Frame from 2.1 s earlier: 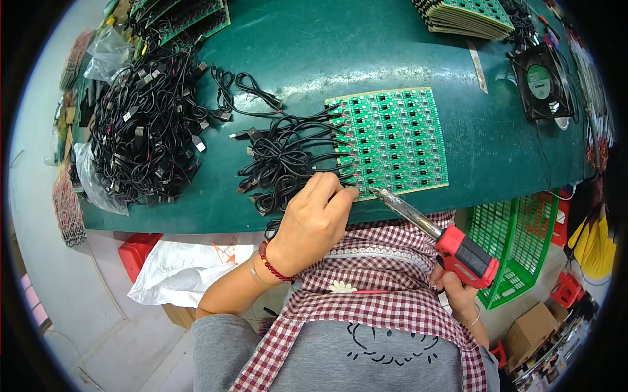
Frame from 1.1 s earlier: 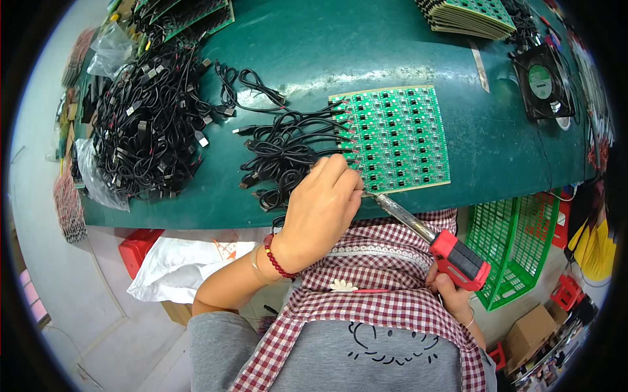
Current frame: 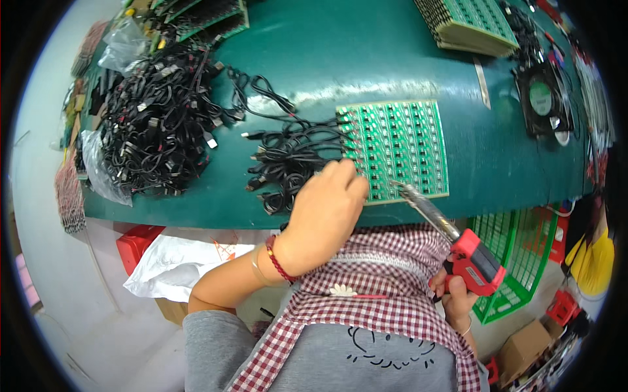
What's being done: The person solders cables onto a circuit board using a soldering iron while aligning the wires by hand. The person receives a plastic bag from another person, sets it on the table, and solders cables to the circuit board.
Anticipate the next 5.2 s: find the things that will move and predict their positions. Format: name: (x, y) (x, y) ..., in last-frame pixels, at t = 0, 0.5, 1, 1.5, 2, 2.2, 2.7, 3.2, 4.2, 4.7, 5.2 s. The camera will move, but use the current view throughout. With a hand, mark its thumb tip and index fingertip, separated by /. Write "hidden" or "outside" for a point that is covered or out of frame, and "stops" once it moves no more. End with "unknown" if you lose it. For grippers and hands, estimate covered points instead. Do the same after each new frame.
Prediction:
red soldering gun: (469, 255) (480, 189) (480, 188) (486, 191) (522, 189) (513, 179) (470, 176) (463, 180) (474, 190) (466, 190) (466, 192)
black USB cable: (272, 95) (272, 95) (271, 100) (278, 98) (285, 113) (281, 121) (286, 119) (286, 117) (290, 116) stops
left hand: (358, 199)/(358, 195) (315, 239)/(319, 217) (280, 121)/(285, 114) (293, 97)/(299, 82) (360, 113)/(360, 106) (365, 121)/(364, 114) (368, 119)/(362, 115) (369, 115)/(363, 113) (371, 116)/(367, 113) stops
right hand: (455, 278)/(448, 260) (475, 207)/(461, 191) (470, 205)/(461, 188) (476, 208)/(468, 191) (512, 209)/(497, 190) (503, 199)/(487, 182) (459, 199)/(452, 193) (454, 201)/(447, 208) (461, 213)/(457, 198) (454, 211)/(447, 206) (452, 213)/(444, 208)

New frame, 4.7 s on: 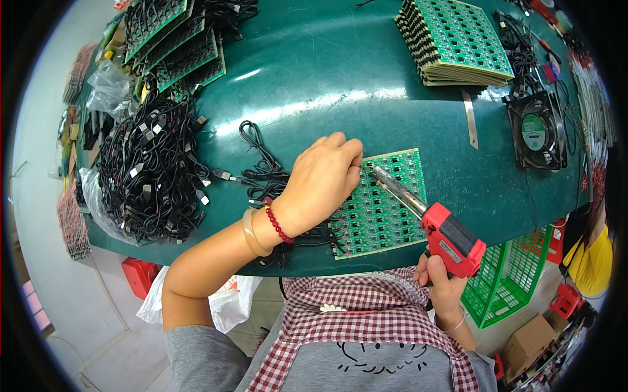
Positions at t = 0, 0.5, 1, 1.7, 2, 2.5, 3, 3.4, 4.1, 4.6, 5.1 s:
red soldering gun: (446, 233) (446, 235) (443, 233) (479, 227) (494, 227) (490, 227) (493, 236) (493, 235) (477, 233) (449, 234) (444, 238)
black USB cable: hidden hidden hidden hidden hidden (241, 144) (270, 203) (274, 198) (275, 193) (271, 190) (271, 189)
left hand: (351, 166)/(351, 163) (350, 166)/(350, 163) (350, 166)/(349, 163) (355, 167)/(355, 161) (221, 98)/(210, 93) (258, 126)/(259, 110) (350, 181)/(360, 168) (354, 183)/(364, 179) (351, 188)/(358, 185) (353, 180)/(350, 175) (352, 180)/(350, 175)
right hand: (431, 257)/(427, 247) (429, 258)/(424, 249) (427, 257)/(424, 248) (467, 246)/(460, 227) (482, 242)/(475, 226) (480, 244)/(473, 226) (481, 253)/(471, 233) (481, 253)/(472, 233) (466, 253)/(457, 236) (435, 259)/(432, 241) (428, 262)/(423, 257)

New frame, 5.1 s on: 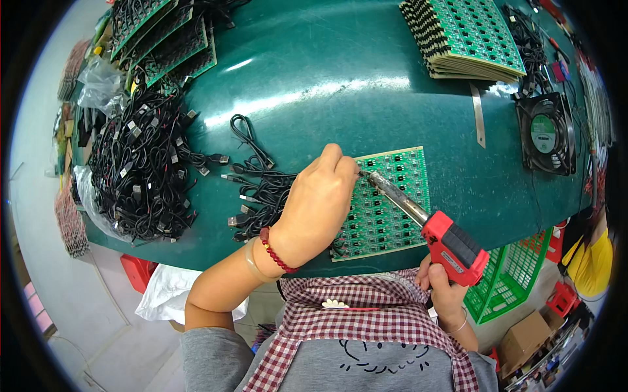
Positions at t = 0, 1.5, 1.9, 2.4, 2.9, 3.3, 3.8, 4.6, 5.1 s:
red soldering gun: (447, 240) (453, 252) (463, 245) (485, 233) (490, 234) (488, 242) (492, 247) (483, 243) (484, 243)
black USB cable: hidden hidden hidden (161, 110) (201, 125) (257, 155) (268, 218) stops
left hand: (352, 177)/(351, 172) (353, 176)/(349, 174) (351, 176)/(348, 173) (185, 84)/(174, 89) (201, 103)/(199, 71) (262, 146)/(279, 112) (353, 191)/(373, 180) (345, 210)/(370, 203) (358, 211)/(364, 207)
right hand: (430, 265)/(425, 259) (436, 274)/(429, 258) (446, 268)/(441, 248) (474, 252)/(468, 234) (479, 251)/(474, 234) (474, 259)/(468, 240) (478, 266)/(472, 245) (468, 263)/(459, 243) (466, 267)/(460, 241)

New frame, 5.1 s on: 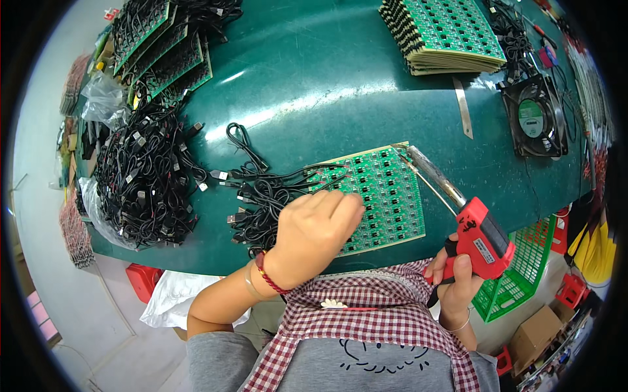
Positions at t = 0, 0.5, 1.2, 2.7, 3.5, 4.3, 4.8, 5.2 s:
red soldering gun: (479, 231) (470, 231) (478, 233) (445, 241) (446, 242) (445, 244) (449, 246) (444, 247)
black USB cable: (263, 220) (272, 234) (265, 225) (267, 231) (267, 233) (267, 233) (265, 231) (262, 226)
left hand: (350, 208)/(355, 203) (357, 218)/(353, 224) (343, 202)/(360, 191) (341, 191)/(345, 185) stops
right hand: (461, 256)/(454, 232) (454, 259)/(444, 232) (463, 258)/(451, 234) (431, 265)/(426, 249) (430, 268)/(425, 254) (427, 270)/(428, 247) (431, 271)/(428, 249) (430, 271)/(424, 259)

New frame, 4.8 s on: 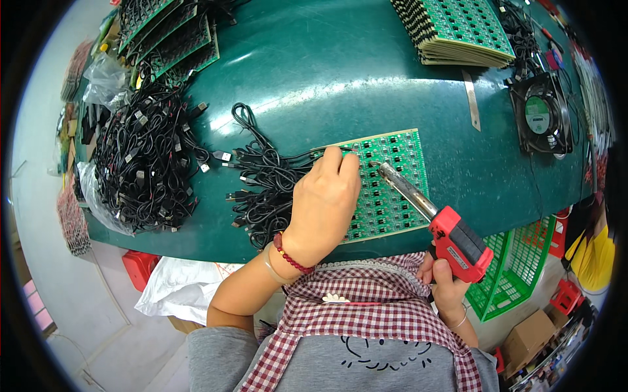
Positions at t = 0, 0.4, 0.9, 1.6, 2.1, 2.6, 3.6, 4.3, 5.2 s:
red soldering gun: (454, 237) (449, 239) (446, 241) (445, 242) (444, 243) (445, 244) (448, 245) (481, 224) (488, 220)
black USB cable: (267, 216) (264, 210) (262, 200) (266, 176) (264, 171) (265, 171) (268, 174) (274, 184) hidden
left hand: (352, 173)/(352, 169) (352, 173)/(352, 168) (346, 184)/(352, 174) (340, 187)/(355, 173) (339, 186)/(354, 173) (346, 181)/(350, 173) (347, 185)/(353, 176) (242, 110)/(243, 91) (245, 141)/(252, 131)
right hand: (436, 262)/(433, 240) (435, 262)/(429, 251) (430, 264)/(421, 263) unknown

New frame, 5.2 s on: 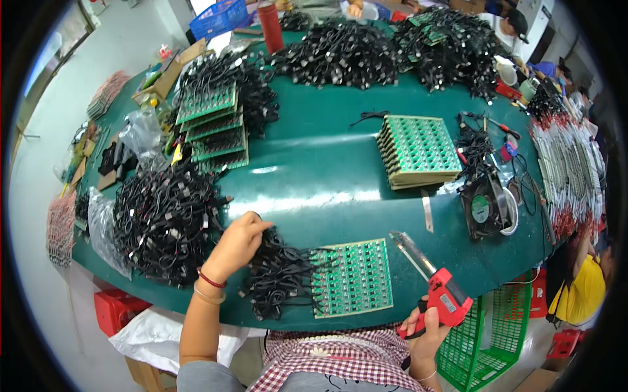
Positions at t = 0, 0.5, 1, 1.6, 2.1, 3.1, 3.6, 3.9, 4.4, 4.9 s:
red soldering gun: (444, 294) (446, 295) (449, 295) (447, 302) (423, 313) (411, 317) (411, 320) (409, 321) (417, 321) (413, 324)
black USB cable: (263, 238) (273, 240) (280, 250) stops
left hand: (263, 234)/(269, 228) (284, 240)/(298, 224) (318, 256)/(333, 244) (329, 283)/(345, 278) (332, 279)/(345, 270) (333, 276)/(338, 269) stops
right hand: (432, 308)/(427, 298) (437, 307)/(429, 295) (439, 309)/(430, 297) (436, 317)/(429, 305) (412, 330)/(407, 317) (401, 332)/(396, 326) (391, 340)/(389, 331) (392, 341)/(390, 332) (402, 337)/(395, 339) (401, 339)/(394, 340)

